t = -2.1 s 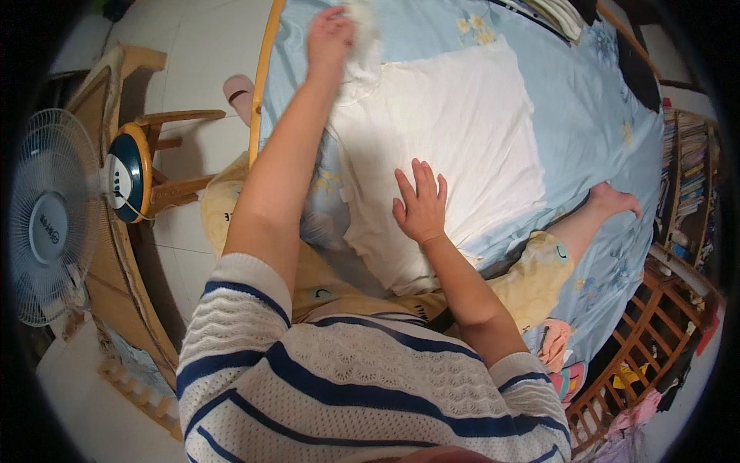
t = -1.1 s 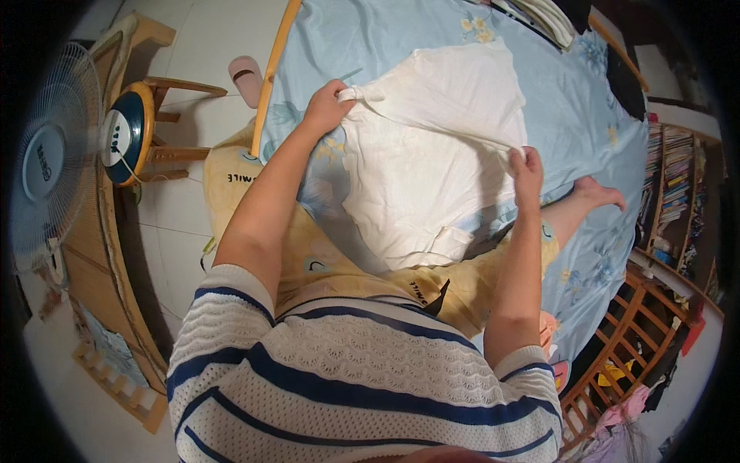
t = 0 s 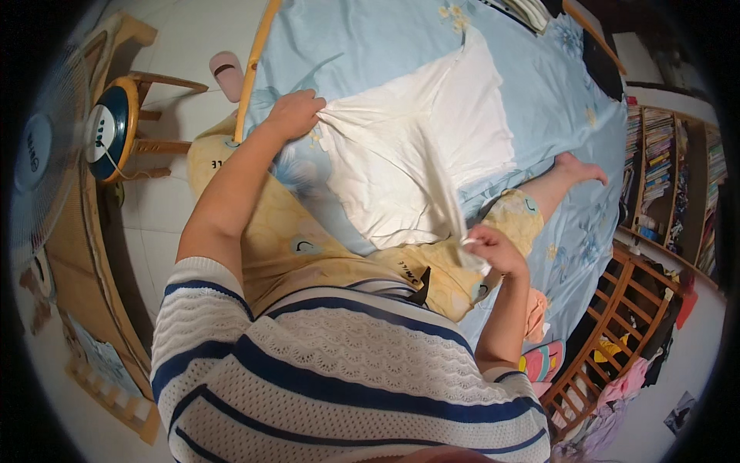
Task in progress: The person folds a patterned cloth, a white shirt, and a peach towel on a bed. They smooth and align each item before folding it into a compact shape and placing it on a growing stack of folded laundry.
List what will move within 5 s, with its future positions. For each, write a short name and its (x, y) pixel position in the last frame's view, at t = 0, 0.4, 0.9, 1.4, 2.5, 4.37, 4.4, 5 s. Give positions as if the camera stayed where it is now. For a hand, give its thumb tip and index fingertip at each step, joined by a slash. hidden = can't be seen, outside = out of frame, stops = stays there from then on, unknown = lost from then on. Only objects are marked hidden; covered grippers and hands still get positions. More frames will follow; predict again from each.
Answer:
left hand: (314, 115)/(316, 109) (327, 128)/(339, 116) (332, 138)/(338, 126) (327, 133)/(333, 122) (329, 144)/(334, 127) (326, 122)/(326, 107) (326, 121)/(326, 108) (328, 110)/(324, 101)
right hand: (469, 247)/(469, 246) (466, 129)/(465, 131) (485, 58)/(486, 58) (513, 97)/(512, 98) (469, 77)/(484, 66) (491, 184)/(492, 184) (494, 185)/(496, 183) (475, 199)/(482, 186)

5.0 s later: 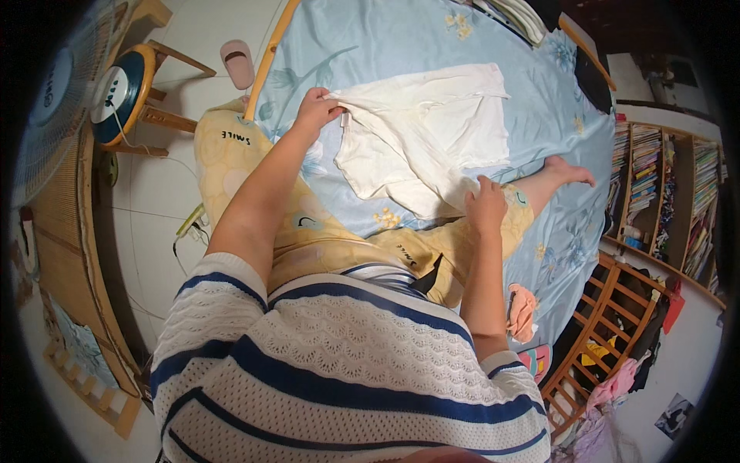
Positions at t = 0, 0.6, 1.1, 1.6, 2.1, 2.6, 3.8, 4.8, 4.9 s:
left hand: (336, 97)/(332, 90) (343, 104)/(338, 86) (317, 113)/(304, 90) (329, 113)/(331, 91) (324, 105)/(320, 102) (324, 107)/(319, 100) (335, 119)/(334, 115) (363, 146)/(367, 127) (363, 143)/(366, 126)
right hand: (470, 190)/(476, 178) (352, 182)/(354, 176) (364, 194)/(361, 190) (376, 168)/(377, 165) (365, 140)/(366, 137) (368, 149)/(368, 142) (349, 181)/(345, 173) (490, 172)/(489, 169) (500, 168)/(498, 166)

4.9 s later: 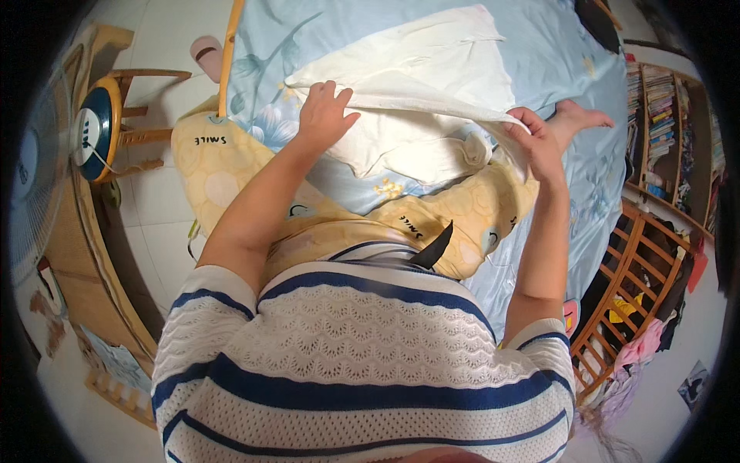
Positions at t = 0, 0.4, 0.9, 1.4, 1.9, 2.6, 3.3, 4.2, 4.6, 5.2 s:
white long-sleeved shirt: (414, 96) (416, 90) (408, 93) (416, 94) (418, 94) (412, 93) (406, 84) (398, 61) (392, 70) (388, 71)
left hand: (351, 113)/(350, 94) (340, 88)/(335, 90) (344, 67)/(344, 57) (383, 104)/(399, 85) (381, 103)/(399, 82) (393, 175)/(397, 159) (378, 150)/(389, 139) (373, 134)/(383, 114) (350, 145)/(343, 126) (330, 125)/(322, 125)
right hand: (506, 123)/(505, 121) (532, 63)/(528, 64) (467, 32)/(473, 20) (431, 30)/(450, 14) (470, 79)/(480, 74) (415, 167)/(409, 168) (504, 108)/(497, 115) (384, 58)/(396, 53) (390, 30)/(396, 31) (419, 10)/(420, 14)

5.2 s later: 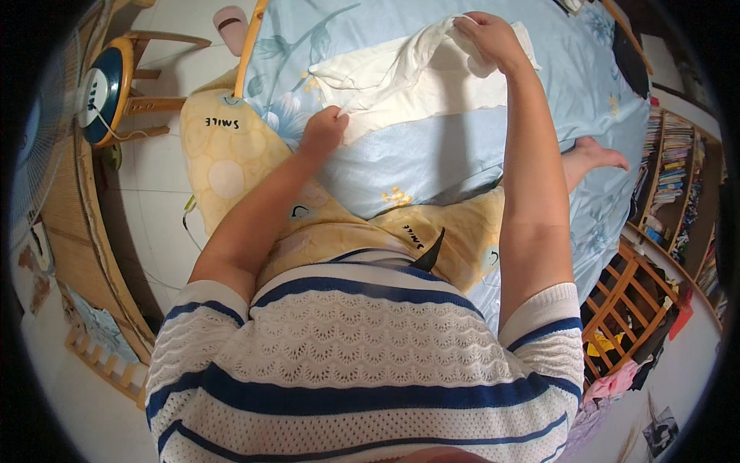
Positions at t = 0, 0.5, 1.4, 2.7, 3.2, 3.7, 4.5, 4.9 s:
white long-sleeved shirt: (416, 76) (417, 75) (425, 74) (436, 75) stops
left hand: (347, 121)/(339, 120) (384, 147)/(402, 118) (383, 148)/(397, 115) (381, 150)/(397, 112) (376, 145)/(381, 104) (376, 141)/(379, 112) (372, 143)/(374, 117) (372, 137)/(378, 122)
right hand: (460, 21)/(461, 24) (486, 38)/(481, 24) (518, 74)/(519, 85) (553, 81)/(547, 79) (536, 91)/(531, 89) (550, 72)/(548, 79) (538, 95)/(538, 96) (540, 83)/(540, 81)

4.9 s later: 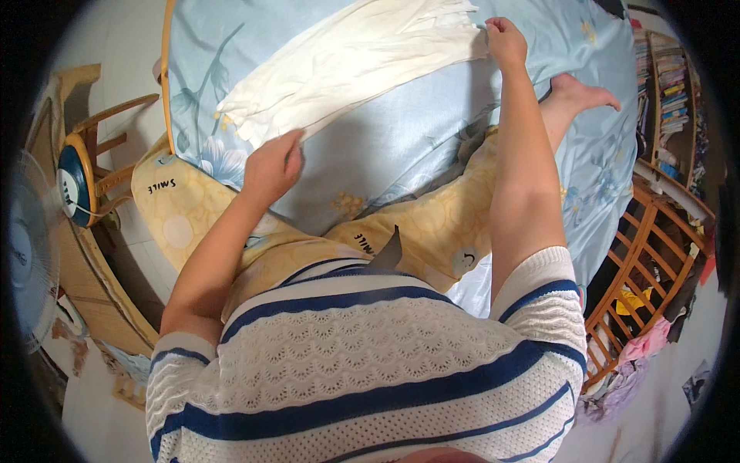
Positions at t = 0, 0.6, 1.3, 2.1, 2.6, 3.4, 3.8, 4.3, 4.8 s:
white long-sleeved shirt: (349, 63) (351, 52) (352, 56) (347, 61) (350, 62) (340, 64) (307, 84) (335, 52) (356, 48)
left hand: (299, 152)/(301, 134) (370, 82)/(375, 76) (368, 85)/(375, 77) (375, 90)/(387, 66) (385, 97)/(392, 65) (255, 94)/(243, 93) (208, 122)/(209, 121) outside (297, 50)/(280, 46)
right hand: (489, 25)/(490, 23) (467, 57)/(469, 54) (484, 29)/(481, 34) (485, 12)/(487, 9) (422, 39)/(443, 19) (304, 142)/(295, 133) (274, 158)/(268, 150) (372, 50)/(363, 40) (382, 80)/(394, 86)

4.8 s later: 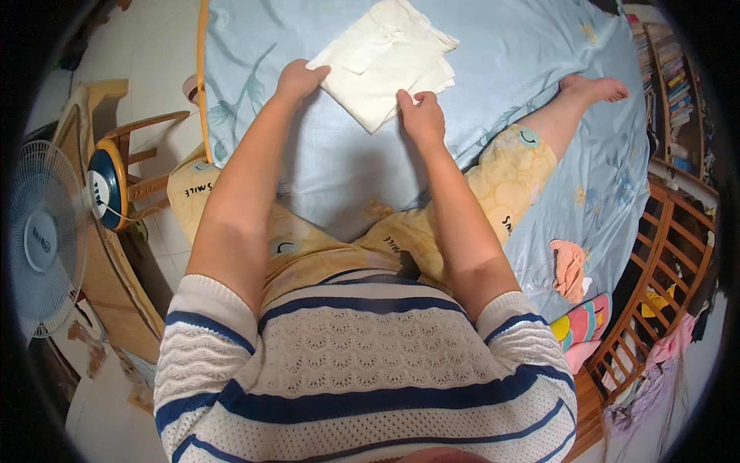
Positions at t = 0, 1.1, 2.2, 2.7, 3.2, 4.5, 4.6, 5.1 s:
white long-sleeved shirt: (382, 65) (359, 103) (360, 96) (357, 102) stops
left hand: (328, 68)/(310, 65) (326, 97)/(326, 102) (362, 113)/(352, 79) (188, 199)/(166, 192) (255, 300)/(254, 300) (224, 256)/(221, 249) (223, 256)/(220, 249) (232, 269)/(228, 261)
right hand: (407, 94)/(418, 101) (394, 89)/(402, 95) (369, 104)/(378, 75) (421, 94)/(435, 77) (431, 93)/(438, 85) (456, 343)/(452, 344) (455, 343)/(451, 344) (512, 321)/(519, 316)

